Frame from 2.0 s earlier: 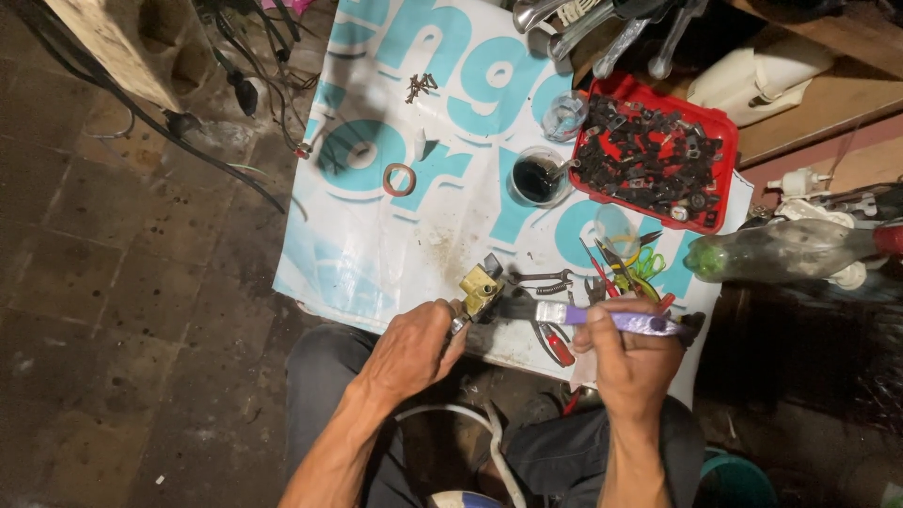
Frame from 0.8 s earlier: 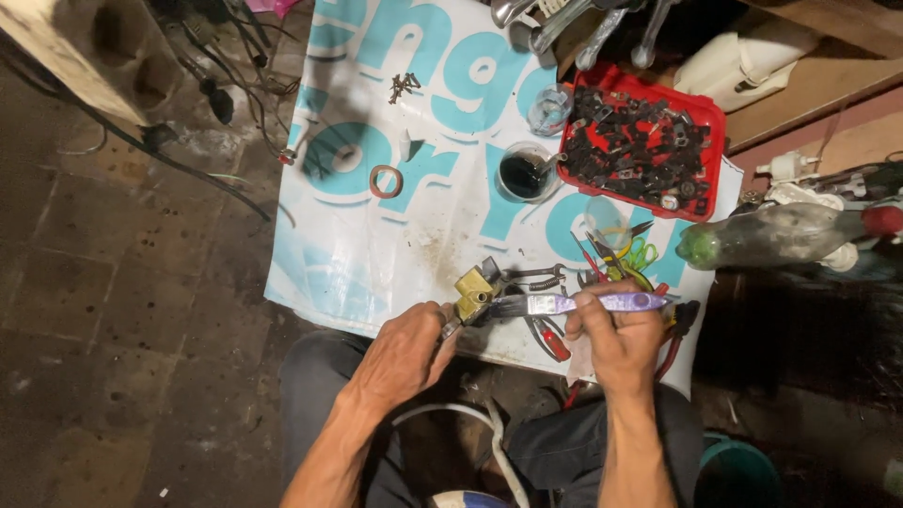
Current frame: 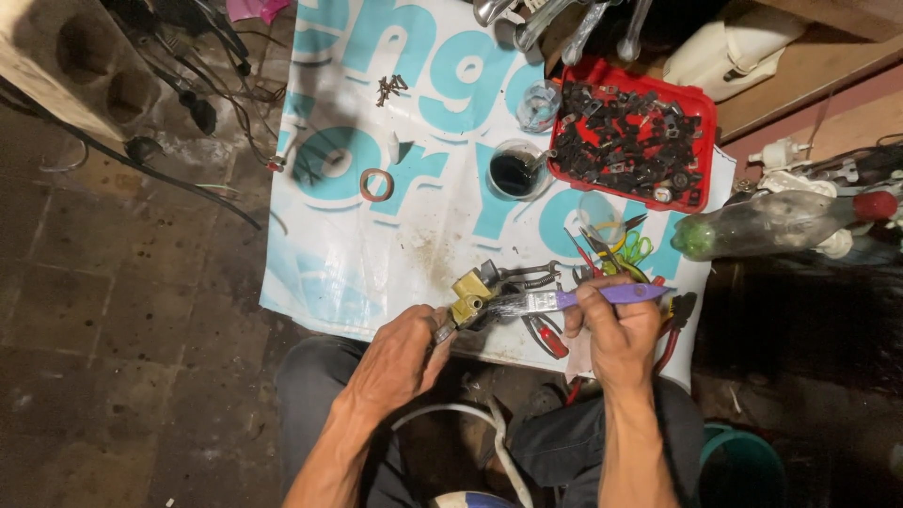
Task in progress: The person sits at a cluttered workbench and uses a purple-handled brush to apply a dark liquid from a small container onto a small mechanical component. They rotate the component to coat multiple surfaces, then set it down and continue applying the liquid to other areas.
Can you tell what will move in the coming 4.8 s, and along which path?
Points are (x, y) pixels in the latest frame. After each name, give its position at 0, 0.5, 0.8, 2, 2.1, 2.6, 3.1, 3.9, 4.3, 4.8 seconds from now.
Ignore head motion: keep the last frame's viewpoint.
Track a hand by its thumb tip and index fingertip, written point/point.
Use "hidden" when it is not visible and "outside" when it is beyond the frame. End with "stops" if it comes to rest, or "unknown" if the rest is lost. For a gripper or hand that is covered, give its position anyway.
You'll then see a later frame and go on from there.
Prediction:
purple-handled paintbrush: (578, 298) (593, 295) (604, 291) (523, 351) (531, 354) (530, 317) (584, 300) (641, 300) (616, 339) (564, 361)
yellow and black gas regulator: (471, 296) (474, 297) (464, 293) (446, 292) (444, 286) (446, 291) (443, 291) (440, 275) (428, 287) (431, 296)
left hand: (449, 335)/(433, 344) (447, 337)/(433, 333) (441, 332)/(426, 323) (424, 284)/(419, 302) (411, 279)/(410, 298) (409, 288)/(410, 309) (408, 293)/(408, 303) (417, 303)/(423, 300) (408, 310)/(397, 302) (403, 322)/(395, 308)
right hand: (582, 287)/(581, 293) (604, 286)/(605, 292) (614, 282)/(619, 303) (508, 345)/(522, 339) (519, 351)/(533, 343) (530, 315)/(537, 310) (582, 294)/(586, 293) (650, 296)/(650, 297) (630, 337)/(628, 341) (576, 361)/(577, 351)

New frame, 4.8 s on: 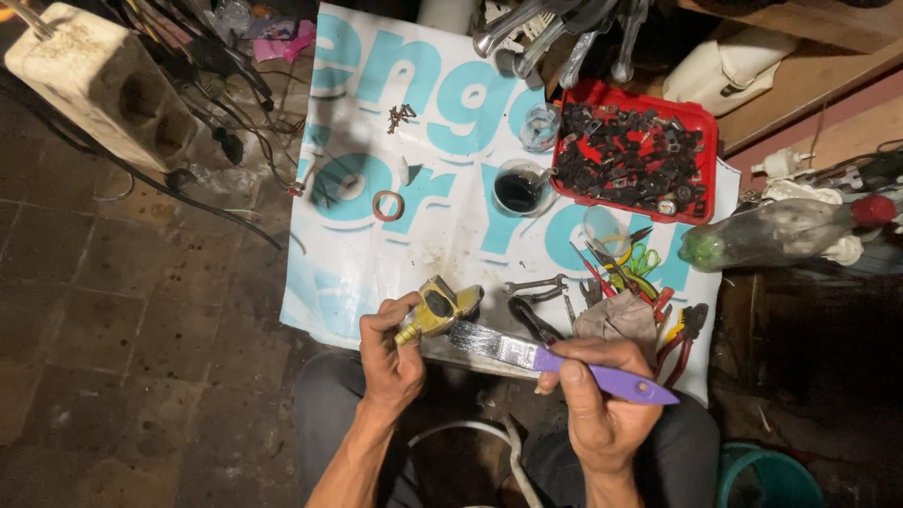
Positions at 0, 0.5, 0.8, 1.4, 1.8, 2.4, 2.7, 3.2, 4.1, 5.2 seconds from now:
purple-handled paintbrush: (562, 365) (600, 344) (578, 351) (595, 316) (601, 350) (557, 391) (530, 395) (529, 379) (601, 349) (576, 346)
yellow and black gas regulator: (437, 308) (443, 314) (447, 318) (451, 323) (457, 311) (457, 298) (456, 294) (459, 289) (460, 305) (463, 318)
left hand: (410, 333)/(404, 319) (408, 333)/(404, 322) (412, 332)/(409, 326) (418, 331)/(413, 327) (418, 335)/(418, 321) (423, 322)/(419, 315) (424, 323)/(420, 312) (431, 321)/(424, 314) (420, 315)/(427, 327) (426, 313)/(429, 330)
right hand: (572, 365)/(574, 356) (606, 339)/(600, 345) (590, 347)/(585, 344) (608, 309)/(609, 324) (608, 346)/(607, 351) (551, 398)/(570, 396) (529, 393)/(548, 394) (517, 382)/(539, 383) (605, 349)/(611, 347) (569, 341)/(574, 337)

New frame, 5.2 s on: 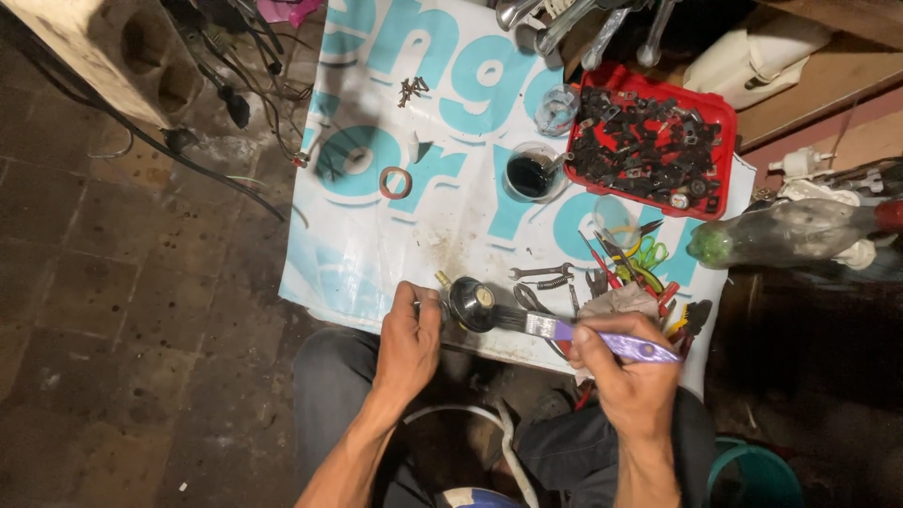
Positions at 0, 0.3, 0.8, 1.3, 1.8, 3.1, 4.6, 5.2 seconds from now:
purple-handled paintbrush: (586, 336) (550, 316) (534, 314) (563, 345) (674, 337) (699, 430) outside (678, 370)
yellow and black gas regulator: (470, 302) (472, 304) (470, 306) (459, 299) (462, 272) (492, 422) (486, 397) (496, 393)
left hand: (432, 295)/(434, 313) (447, 301)/(444, 316) (453, 302)/(440, 319) (431, 288)/(430, 309) (434, 298)/(440, 313) (466, 453)/(466, 441) (466, 426)/(465, 403) (471, 443)/(468, 419)
right hand: (579, 330)/(584, 327) (546, 311)/(551, 312) (523, 309)/(529, 308) (552, 339)/(561, 337) (689, 342)/(683, 340) (718, 432)/(703, 436) outside/(674, 489) (678, 361)/(673, 368)

